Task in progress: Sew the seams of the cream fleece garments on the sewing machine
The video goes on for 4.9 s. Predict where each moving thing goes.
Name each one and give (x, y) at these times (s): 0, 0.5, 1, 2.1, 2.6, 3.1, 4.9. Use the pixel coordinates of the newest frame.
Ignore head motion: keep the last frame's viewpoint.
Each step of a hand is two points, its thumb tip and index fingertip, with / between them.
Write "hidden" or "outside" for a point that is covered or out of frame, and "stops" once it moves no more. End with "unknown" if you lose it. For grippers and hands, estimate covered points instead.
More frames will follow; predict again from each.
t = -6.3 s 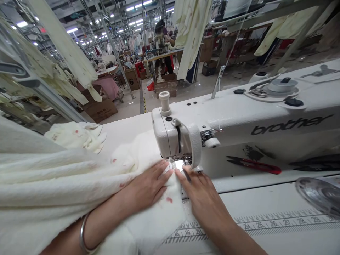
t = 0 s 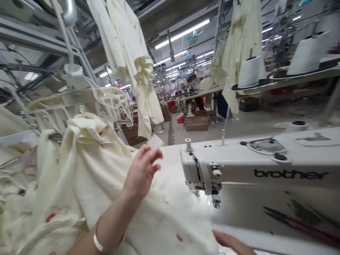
cream fleece garment: hidden (104, 181) (104, 181) (128, 192) (129, 192) (126, 191) (125, 187)
small white label: (155, 142) (186, 254) (188, 247) (204, 222) (204, 221) (203, 220) (199, 202)
left hand: (155, 151)/(153, 154) (183, 238)/(179, 253) (186, 240)/(184, 248) (200, 216)/(199, 221) (198, 216)/(198, 219) (190, 223)/(200, 218) (179, 216)/(197, 212)

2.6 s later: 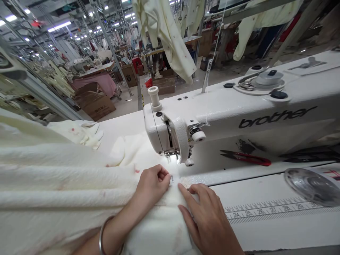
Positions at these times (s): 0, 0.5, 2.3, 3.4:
cream fleece garment: (80, 186) (71, 188) (74, 180) (76, 176)
small white label: (174, 180) (173, 181) (169, 164) (169, 160)
left hand: (168, 176)/(168, 179) (161, 190)/(170, 180) (149, 185)/(167, 173) (152, 175)/(165, 167)
right hand: (185, 204)/(180, 185) (186, 203)/(180, 186) (187, 167)/(172, 161) (192, 179)/(173, 166)

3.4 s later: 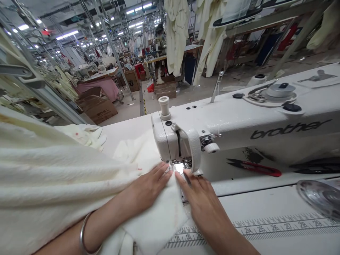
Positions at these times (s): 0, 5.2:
left hand: (157, 183)/(170, 175) (149, 162)/(152, 148)

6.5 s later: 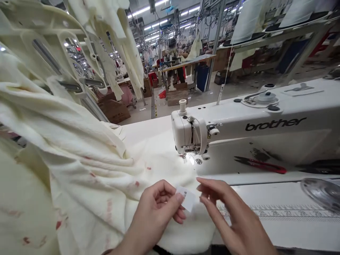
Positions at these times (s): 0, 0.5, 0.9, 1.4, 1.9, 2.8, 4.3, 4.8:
cream fleece garment: (93, 177) (93, 177) (108, 169) (115, 164) (120, 164) (120, 164) (118, 161) (120, 161)
small white label: (185, 198) (189, 204) (183, 171) (183, 164) (188, 170) (189, 169) (185, 161) (186, 160)
left hand: (189, 194)/(180, 203) (189, 197)/(183, 201) (177, 168)/(177, 172) (176, 161)/(178, 164) (184, 167)/(183, 170) (181, 166)/(181, 165) (180, 179)/(185, 169) (180, 177)/(186, 167)
right hand: (208, 200)/(196, 186) (194, 196)/(200, 209) (205, 198)/(197, 188) (201, 190)/(199, 195) (200, 187)/(194, 173) (201, 183)/(196, 172) unknown

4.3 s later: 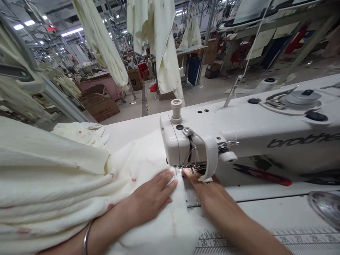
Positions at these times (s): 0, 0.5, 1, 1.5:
left hand: (171, 200)/(177, 184) (171, 196)/(178, 182) (172, 193)/(178, 180) (171, 185)/(174, 174)

